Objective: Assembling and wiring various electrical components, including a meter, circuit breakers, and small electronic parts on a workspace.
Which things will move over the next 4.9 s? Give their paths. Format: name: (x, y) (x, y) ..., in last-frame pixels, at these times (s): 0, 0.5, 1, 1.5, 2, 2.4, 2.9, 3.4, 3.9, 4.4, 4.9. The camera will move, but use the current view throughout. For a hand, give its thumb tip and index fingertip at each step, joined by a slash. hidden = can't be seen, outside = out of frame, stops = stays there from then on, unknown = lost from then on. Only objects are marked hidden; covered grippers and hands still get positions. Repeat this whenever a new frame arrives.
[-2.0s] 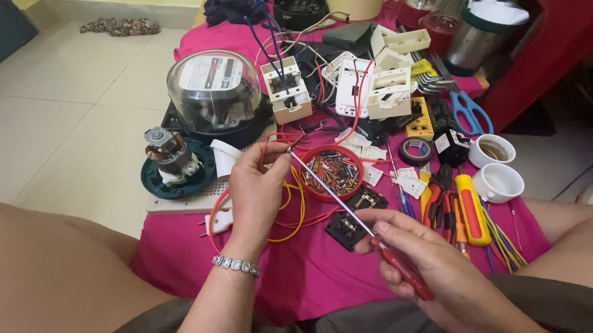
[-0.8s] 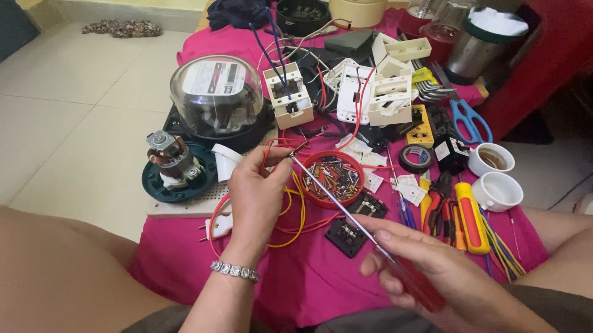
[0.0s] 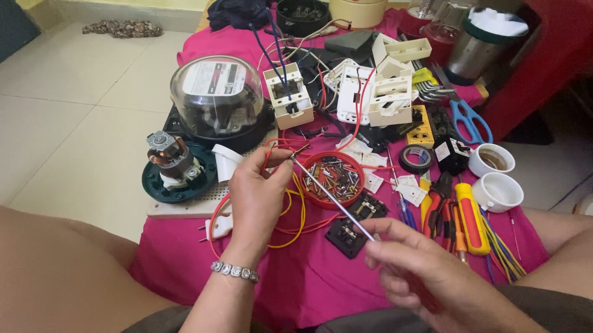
right hand: (376, 247)/(360, 231) (378, 240)/(363, 232) (373, 243)/(357, 234) (383, 235)/(355, 232) (388, 238)/(353, 236) (390, 236)/(359, 233) (386, 236)/(356, 230) (379, 238)/(352, 232) (382, 239)/(357, 231) (395, 231)/(366, 236) (391, 234)/(363, 239)

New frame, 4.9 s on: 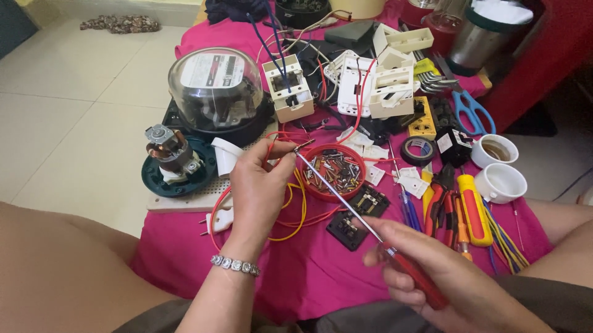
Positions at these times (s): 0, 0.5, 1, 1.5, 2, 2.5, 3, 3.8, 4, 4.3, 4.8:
right hand: (390, 226)/(362, 231) (394, 232)/(359, 224) (392, 227)/(367, 234) (393, 225)/(354, 218) (387, 230)/(357, 224) (390, 227)/(350, 226) (386, 230)/(356, 227) (389, 227)/(355, 225) (389, 227)/(353, 225) (387, 227)/(352, 227) (379, 230)/(351, 225)

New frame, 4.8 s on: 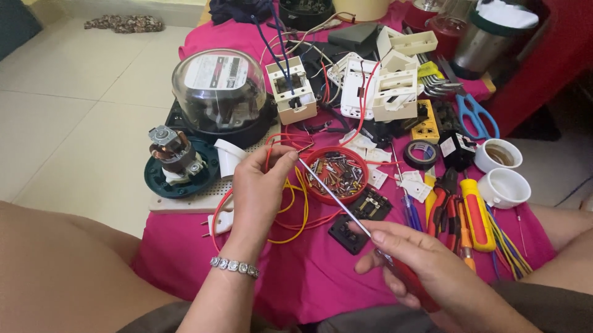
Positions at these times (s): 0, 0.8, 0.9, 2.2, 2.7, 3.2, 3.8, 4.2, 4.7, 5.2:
red-handled long screwdriver: (378, 244) (378, 241) (377, 241) (376, 240) (372, 243) (373, 238) (368, 239) (372, 243) (365, 210) (379, 190)
red wire: (269, 157) (264, 155) (263, 156) (267, 154) (267, 154) (264, 153) (264, 153) (264, 153) (274, 163) (319, 184)
small brass terminal: (305, 148) (300, 145) (299, 144) (299, 141) (299, 141) (296, 141) (295, 141) (296, 141) (310, 149) (353, 189)
left hand: (292, 156)/(296, 155) (288, 154)/(292, 153) (286, 152)/(289, 151) (288, 150)/(293, 144) (287, 150)/(294, 145) (284, 148)/(291, 145) (284, 150)/(290, 146) (284, 149)/(291, 145) (299, 155)/(306, 157) (341, 190)/(346, 195)
right hand: (380, 233)/(352, 227) (384, 226)/(353, 220) (380, 227)/(352, 220) (392, 229)/(353, 225) (383, 233)/(349, 235) (375, 233)/(359, 225) (369, 241)/(350, 223) (386, 232)/(346, 228) (363, 208)/(343, 200) (366, 191)/(359, 193)

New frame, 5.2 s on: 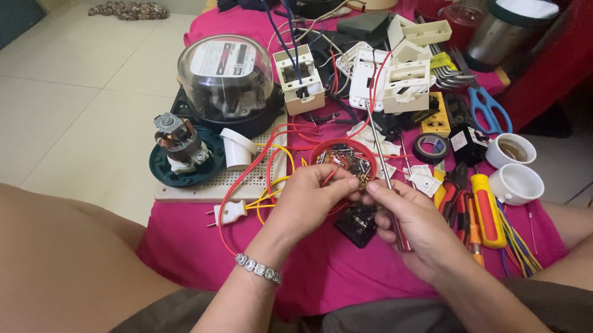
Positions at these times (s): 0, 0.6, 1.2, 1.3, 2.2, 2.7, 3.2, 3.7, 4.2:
red-handled long screwdriver: (389, 185) (394, 181) (390, 176) (389, 177) (389, 228) (381, 214) (357, 212) (356, 226) (354, 200)
red wire: (328, 178) (333, 182) (329, 179) (328, 175) (285, 149) (276, 143) (268, 137) (266, 140) (223, 196)
small brass terminal: (362, 183) (366, 188) (362, 180) (360, 179) (311, 136) (297, 136) (295, 129) (294, 135) (284, 118)
left hand: (351, 184)/(355, 189) (354, 194)/(357, 194) (352, 185)/(355, 183) (348, 175)/(356, 182) (299, 147)/(309, 137) (288, 146)/(297, 139) (286, 136)/(289, 136) (284, 135)/(286, 138) (273, 127)/(279, 123)
right hand: (376, 186)/(368, 188) (382, 181)/(376, 185) (373, 171)/(371, 179) (372, 173)/(370, 180) (383, 242)/(368, 210) (374, 221)/(357, 194) (361, 215)/(340, 194) (363, 216)/(335, 201) (354, 215)/(344, 222)

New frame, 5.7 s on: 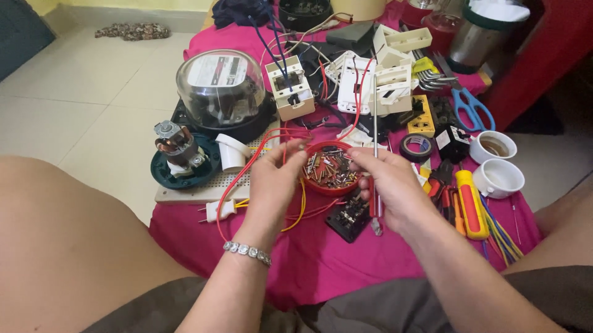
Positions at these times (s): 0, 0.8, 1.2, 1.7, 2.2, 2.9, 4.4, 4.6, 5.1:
red-handled long screwdriver: (375, 159) (377, 166) (374, 166) (330, 158) (330, 155) (328, 157) (350, 172) (339, 216) (330, 210)
red wire: (284, 154) (222, 194) stops
small brass terminal: (307, 143) hidden hidden hidden hidden hidden hidden (271, 136) (254, 131)
left hand: (303, 157)/(301, 144) (281, 158)/(281, 145) (288, 162)/(281, 146) (280, 155)/(273, 132) (279, 151)/(276, 131) (287, 149)/(287, 131) (289, 137)/(285, 132) (260, 136)/(265, 132) (251, 141)/(259, 138)
right hand: (351, 150)/(352, 157) (362, 180)/(363, 175) (363, 178)/(362, 172) (321, 169)/(316, 166) (322, 164)/(326, 166) (318, 160)/(331, 165) (338, 193)/(335, 176) (333, 227)/(320, 195) (329, 219)/(317, 195)

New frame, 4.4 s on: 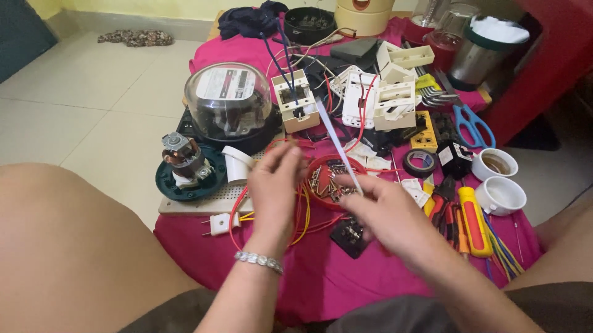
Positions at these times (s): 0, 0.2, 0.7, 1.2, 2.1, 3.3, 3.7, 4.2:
red-handled long screwdriver: (356, 184) (345, 228) (336, 222) (335, 221) (342, 227) (344, 237) (349, 242) (351, 251)
small brass terminal: hidden (278, 148) (261, 143) (264, 143) (270, 140) (293, 149) (301, 152) (307, 155)
left hand: (295, 149)/(291, 144) (268, 148)/(272, 143) (258, 152)/(265, 149) (261, 152)/(266, 150) (265, 148)/(271, 147) (286, 155)/(288, 153) (293, 158)/(294, 155) (299, 160)/(301, 158)
right hand: (344, 205)/(341, 188) (339, 239)/(325, 206) (335, 231)/(323, 207) (339, 227)/(323, 209) (350, 217)/(322, 204) (337, 230)/(327, 243) (340, 225)/(327, 233) (337, 230)/(333, 228)

